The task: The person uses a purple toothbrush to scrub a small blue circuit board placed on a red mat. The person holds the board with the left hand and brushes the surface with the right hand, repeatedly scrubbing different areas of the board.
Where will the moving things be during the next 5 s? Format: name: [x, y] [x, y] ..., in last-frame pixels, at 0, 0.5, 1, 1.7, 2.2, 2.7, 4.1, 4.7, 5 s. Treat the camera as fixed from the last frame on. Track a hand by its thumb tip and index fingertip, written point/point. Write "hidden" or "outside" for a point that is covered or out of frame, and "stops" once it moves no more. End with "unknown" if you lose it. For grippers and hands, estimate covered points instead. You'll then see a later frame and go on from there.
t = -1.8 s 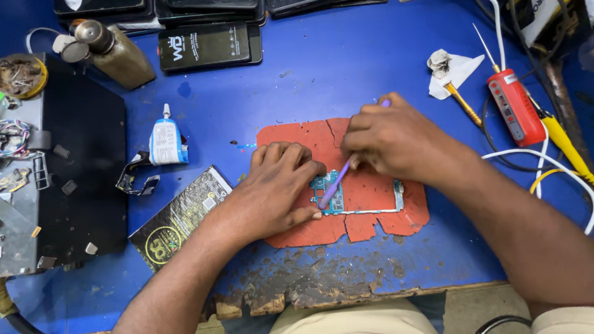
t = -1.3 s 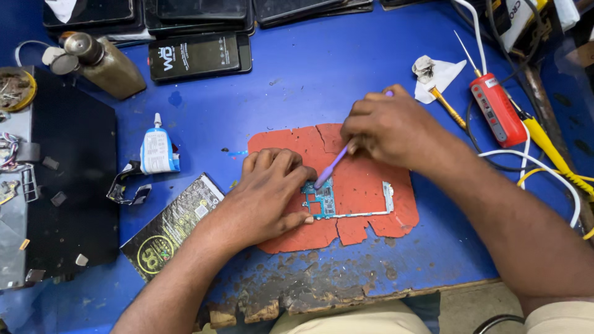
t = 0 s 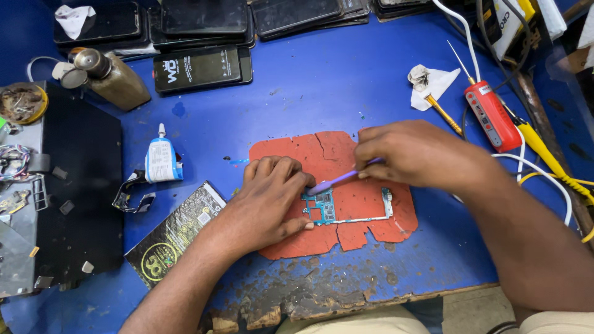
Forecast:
purple toothbrush: [351, 174] [353, 177] [336, 184] [334, 184] [347, 183] [353, 177] [355, 177] [351, 182] [339, 184]
right hand: [369, 178]/[363, 170] [365, 185]/[357, 178] [358, 187]/[355, 176] [353, 187]/[355, 178] [361, 191]/[356, 182] [364, 186]/[362, 174] [361, 190]/[360, 177] [363, 192]/[364, 179] [359, 190]/[356, 178]

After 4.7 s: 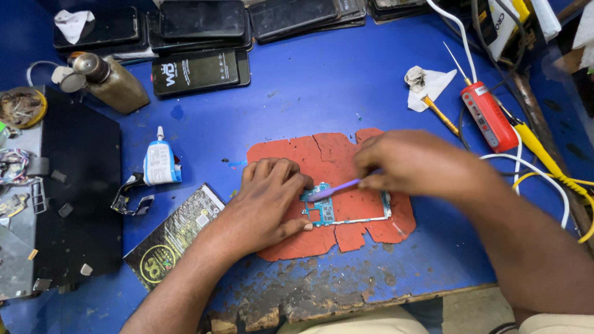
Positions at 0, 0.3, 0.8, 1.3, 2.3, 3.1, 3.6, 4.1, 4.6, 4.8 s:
purple toothbrush: [350, 184] [337, 186] [361, 178] [340, 183] [347, 181] [344, 184] [345, 186] [365, 180] [340, 187] [347, 183]
right hand: [362, 194]/[362, 181] [358, 191]/[354, 180] [368, 189]/[368, 180] [357, 187]/[356, 177] [363, 188]/[359, 177] [365, 188]/[359, 178] [358, 194]/[357, 182] [374, 190]/[372, 181] [358, 193]/[357, 181] [364, 188]/[363, 177]

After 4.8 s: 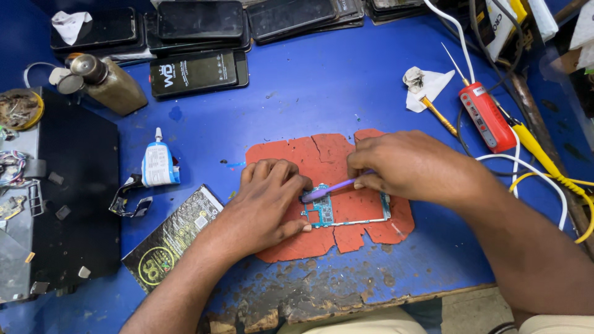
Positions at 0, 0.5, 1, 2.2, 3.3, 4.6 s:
purple toothbrush: [346, 183] [334, 188] [349, 185] [348, 179] [340, 182] [349, 183]
right hand: [363, 188]/[362, 177] [356, 189]/[347, 183] [365, 192]/[355, 184] [360, 188]/[356, 176] [357, 187]/[353, 178] [363, 194]/[360, 185]

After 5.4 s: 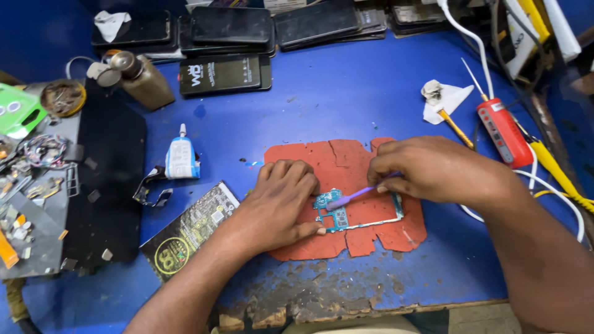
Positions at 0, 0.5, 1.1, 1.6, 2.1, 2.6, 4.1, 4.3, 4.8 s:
purple toothbrush: [366, 190] [369, 184] [362, 190] [372, 185] [351, 191] [367, 185] [373, 183] [357, 187] [374, 184]

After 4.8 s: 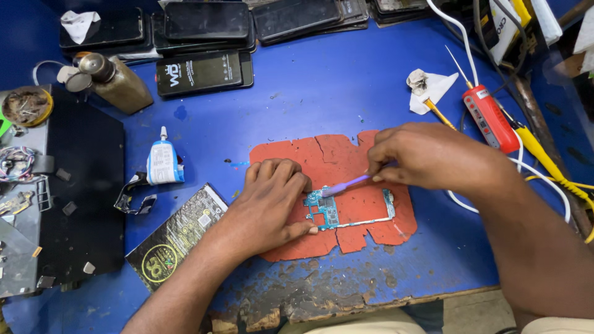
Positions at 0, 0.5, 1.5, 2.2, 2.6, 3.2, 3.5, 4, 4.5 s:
purple toothbrush: [361, 179] [346, 180] [352, 184] [358, 181] [357, 183] [363, 184] [351, 187] [359, 181] [346, 188]

